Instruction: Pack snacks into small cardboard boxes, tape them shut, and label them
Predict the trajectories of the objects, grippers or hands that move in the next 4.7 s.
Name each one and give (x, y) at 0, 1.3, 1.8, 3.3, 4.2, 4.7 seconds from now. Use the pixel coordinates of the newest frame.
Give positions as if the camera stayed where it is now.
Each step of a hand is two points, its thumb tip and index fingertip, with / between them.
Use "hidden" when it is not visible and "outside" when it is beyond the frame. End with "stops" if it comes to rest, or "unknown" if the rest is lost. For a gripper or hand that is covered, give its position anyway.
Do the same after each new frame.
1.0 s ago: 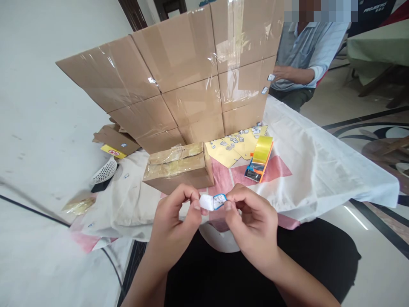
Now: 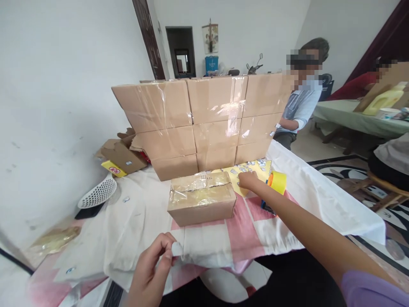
small taped cardboard box: (202, 198) (202, 198) (202, 198) (212, 195) (215, 196) (206, 195)
small blue-bordered white label: hidden (224, 221) (229, 218) (221, 196) stops
left hand: (171, 242)/(171, 261) (229, 218)/(229, 226) (240, 221)/(236, 219) (189, 190)/(179, 178) (191, 190)/(184, 180) (188, 190)/(182, 179)
right hand: (236, 182)/(239, 179) (244, 222)/(234, 217) (244, 220)/(238, 215) (230, 206)/(225, 192) (229, 213)/(225, 196) unknown

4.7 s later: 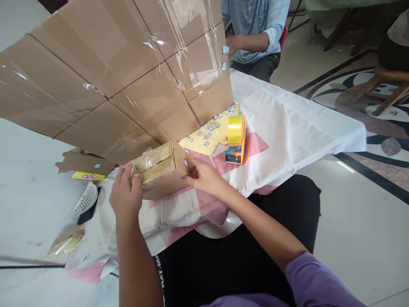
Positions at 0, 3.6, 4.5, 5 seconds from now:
small taped cardboard box: (160, 171) (246, 74) stops
small cardboard box with torn flaps: (86, 163) (45, 197) (132, 173) (137, 175)
yellow snack box: (89, 177) (89, 177) (89, 177) (68, 166)
left hand: (136, 174)/(131, 165) outside/(22, 236) (91, 192)/(102, 191) (72, 161)/(65, 166)

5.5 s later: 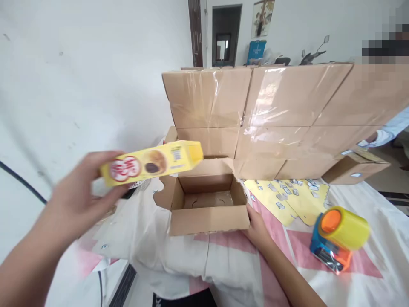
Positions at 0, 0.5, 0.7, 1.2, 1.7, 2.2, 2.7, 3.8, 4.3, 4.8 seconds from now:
small cardboard box with torn flaps: (206, 199) (208, 191) (207, 194) (211, 198) (230, 236) (239, 249) (235, 243) (245, 251) (238, 251) outside
yellow snack box: (171, 160) (227, 196) (241, 212) stops
strip of used clear yellowish tape: hidden hidden hidden hidden hidden (229, 210) (229, 210) (229, 210) (242, 228) (261, 253)
right hand: (237, 220)/(233, 204) (238, 219)/(236, 200) (243, 218)/(241, 196) (248, 218)/(241, 215) (273, 240)/(256, 231) (279, 244)/(266, 225) unknown

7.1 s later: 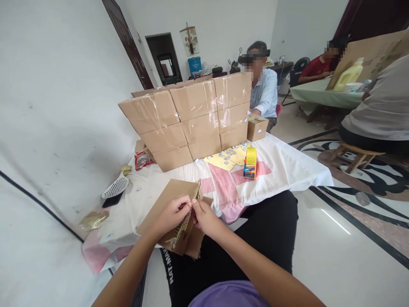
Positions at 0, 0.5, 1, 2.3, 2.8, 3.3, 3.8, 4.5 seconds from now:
small cardboard box with torn flaps: (178, 217) (177, 217) (181, 216) (213, 192) (218, 202) (218, 204) (214, 203) (207, 223)
strip of used clear yellowish tape: (190, 207) (191, 204) (194, 201) (200, 181) (199, 191) (202, 194) (204, 193) (202, 209)
left hand: (191, 203)/(186, 212) (190, 204)/(186, 213) (194, 204)/(190, 213) (194, 185)/(190, 195) (205, 203)/(192, 204) (200, 194)/(191, 210) (200, 202)/(198, 212) (199, 212)/(187, 227)
right hand: (190, 198)/(190, 211) (189, 203)/(194, 211) (195, 204)/(198, 212) (200, 185)/(207, 194) (203, 194)/(213, 203) (206, 197)/(216, 207) (198, 194)/(210, 207) (203, 208)/(215, 225)

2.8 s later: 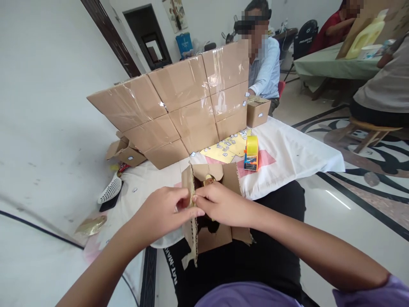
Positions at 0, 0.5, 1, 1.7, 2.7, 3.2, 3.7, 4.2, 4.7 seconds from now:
small cardboard box with torn flaps: (214, 209) (214, 215) (210, 214) (204, 240) (205, 224) (211, 229) (196, 238) (211, 231) (220, 250)
strip of used clear yellowish tape: (191, 196) (194, 201) (196, 198) (194, 218) (202, 229) (202, 229) (201, 227) (189, 242) (189, 245)
left hand: (199, 211)/(183, 213) (190, 203)/(179, 225) (191, 212)/(189, 225) (189, 227)/(175, 248) (194, 234)/(182, 262) (197, 236)/(193, 251) (199, 234)/(194, 246) (178, 230)/(167, 256) (190, 231)/(186, 228)
right hand: (194, 200)/(207, 212) (197, 206)/(210, 218) (187, 204)/(204, 217) (194, 220)/(210, 240) (203, 244)/(220, 260) (199, 232)/(208, 241) (201, 223)/(201, 235) (201, 237)/(220, 255) (204, 219)/(214, 236)

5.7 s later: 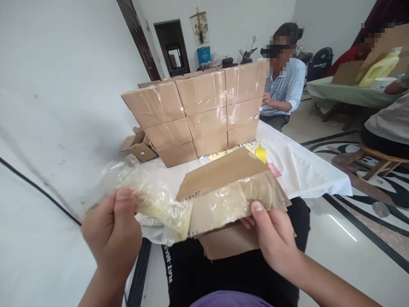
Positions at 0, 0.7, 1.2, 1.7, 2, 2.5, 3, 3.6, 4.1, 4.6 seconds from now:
small cardboard box with torn flaps: (233, 203) (244, 191) (208, 178) (211, 168) stops
strip of used clear yellowish tape: (144, 203) (110, 198) (109, 216) (132, 221) (140, 224) (155, 234) (172, 229) (180, 225) (185, 224) (187, 215)
left hand: (125, 195)/(128, 220) (97, 196)/(104, 201) (100, 217)/(110, 215) (110, 213)/(122, 209) (118, 208)/(135, 210) (142, 218)/(144, 215) (161, 224)/(167, 217) (164, 226)/(181, 215) (179, 216)/(182, 218) (187, 219)/(186, 206)
right hand: (252, 205)/(255, 228) (235, 150)/(239, 170) (207, 157)/(211, 164) (195, 152)/(194, 153) (150, 233)/(150, 223) (155, 242)/(155, 233) (158, 226)/(162, 224) (178, 225)/(175, 210) (181, 219)/(179, 215) (191, 205)/(187, 200)

